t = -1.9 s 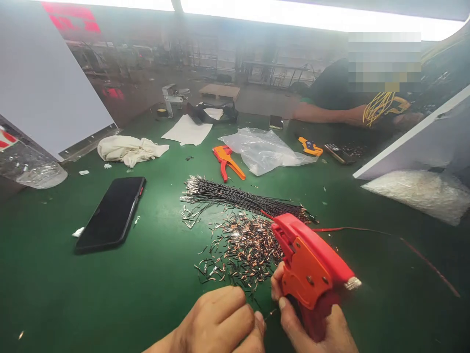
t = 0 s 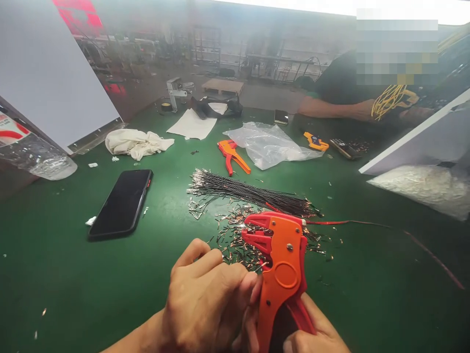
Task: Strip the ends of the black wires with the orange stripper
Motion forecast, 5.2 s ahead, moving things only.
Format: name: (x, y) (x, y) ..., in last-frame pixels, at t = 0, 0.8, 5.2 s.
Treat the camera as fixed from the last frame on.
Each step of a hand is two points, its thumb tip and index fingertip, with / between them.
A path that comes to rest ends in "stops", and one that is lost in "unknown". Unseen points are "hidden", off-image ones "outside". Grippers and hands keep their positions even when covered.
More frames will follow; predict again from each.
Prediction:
orange and red wire stripper: (283, 267) (310, 247) hidden
right hand: outside/(273, 304) (310, 311)/(288, 264) unknown

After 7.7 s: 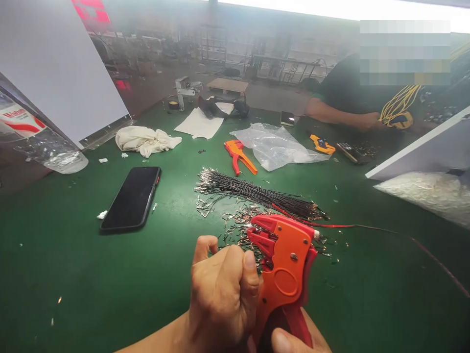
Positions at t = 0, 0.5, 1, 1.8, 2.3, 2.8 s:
orange and red wire stripper: hidden hidden (286, 270) (315, 252) (333, 241) (319, 243)
left hand: (252, 255)/(259, 291) (260, 260)/(269, 295) (262, 258)/(273, 288) (265, 264)/(276, 295) (280, 284)/(284, 309) (311, 313)/(293, 335)

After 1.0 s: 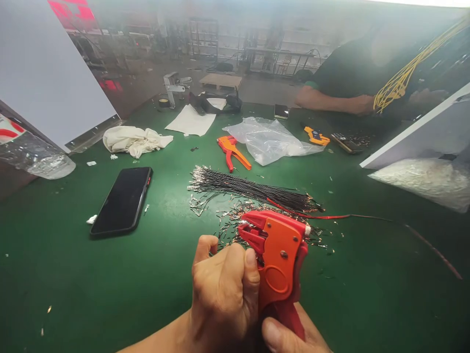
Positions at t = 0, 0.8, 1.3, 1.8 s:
orange and red wire stripper: (278, 267) (307, 246) (325, 235) (311, 237)
left hand: (254, 256)/(265, 286) (257, 261)/(268, 292) (273, 281)/(276, 306) (304, 308)/(288, 330)

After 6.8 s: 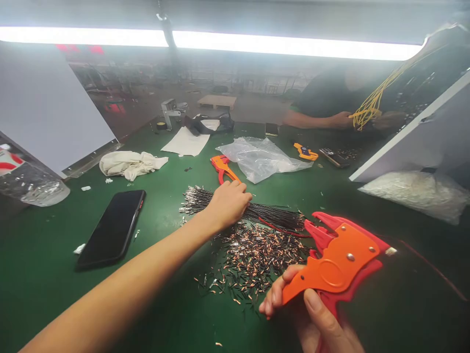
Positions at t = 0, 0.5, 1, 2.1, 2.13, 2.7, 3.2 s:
orange and red wire stripper: hidden hidden (340, 268) (314, 254) (315, 254) (340, 246) (356, 265)
thin black wire: hidden hidden (311, 138) (243, 172) (241, 170) (130, 205) (206, 159)
left hand: (262, 205)/(260, 200) (278, 209)/(278, 198) (304, 155)/(306, 160) (259, 167)/(259, 165) (257, 167)/(257, 165) (174, 146)/(185, 209) (236, 206)/(228, 205)

